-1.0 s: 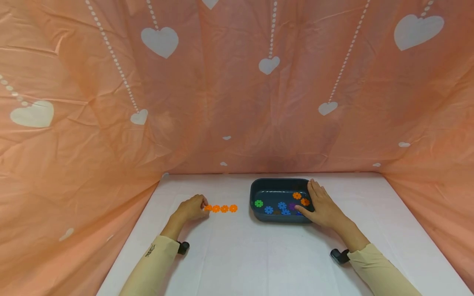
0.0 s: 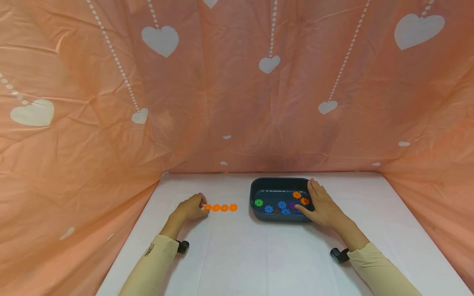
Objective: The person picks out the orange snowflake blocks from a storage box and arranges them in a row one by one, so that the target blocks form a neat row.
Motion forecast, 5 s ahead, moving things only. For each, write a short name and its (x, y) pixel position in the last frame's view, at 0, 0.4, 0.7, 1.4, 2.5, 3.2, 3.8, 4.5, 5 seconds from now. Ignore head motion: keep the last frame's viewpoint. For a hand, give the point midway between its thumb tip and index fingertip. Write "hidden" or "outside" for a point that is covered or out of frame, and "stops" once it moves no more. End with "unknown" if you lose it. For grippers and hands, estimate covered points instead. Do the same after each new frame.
left hand: (204, 210) (215, 198) (231, 193) (264, 192) (290, 193) (296, 194) (295, 196) (288, 199) (289, 194)

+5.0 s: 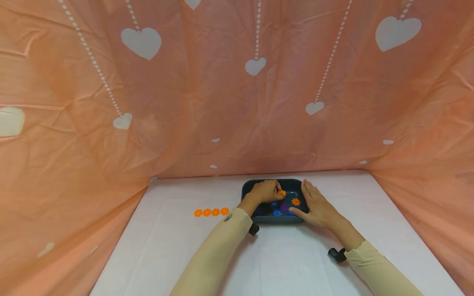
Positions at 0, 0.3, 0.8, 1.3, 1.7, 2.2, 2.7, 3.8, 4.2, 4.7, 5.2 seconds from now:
orange snowflake block: (281, 193) (277, 189) (259, 187) (239, 189) (219, 192) (200, 196) (190, 205) (189, 212) (189, 212) hidden hidden
left hand: (279, 195) (274, 191) (256, 189) (236, 192) (217, 195) (198, 199) (187, 209) (186, 216) (187, 215) (193, 202) (220, 198)

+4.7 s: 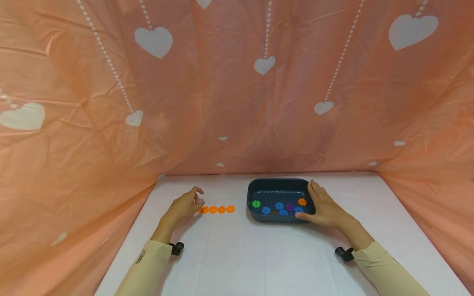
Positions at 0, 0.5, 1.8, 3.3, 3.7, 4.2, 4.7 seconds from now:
left hand: (200, 199) (227, 196) (279, 194) (297, 201) stops

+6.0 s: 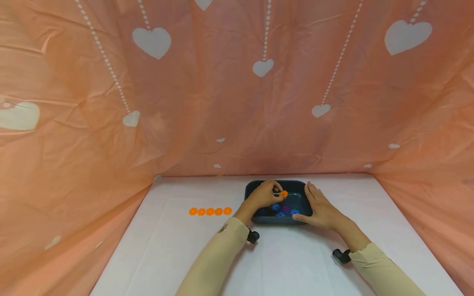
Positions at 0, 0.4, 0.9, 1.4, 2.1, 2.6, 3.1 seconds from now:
orange snowflake block: (284, 194) (271, 187) (246, 185) (224, 190) (197, 199) (187, 208) (184, 211)
left hand: (281, 196) (268, 189) (244, 188) (221, 192) (194, 202) (183, 211) (181, 214)

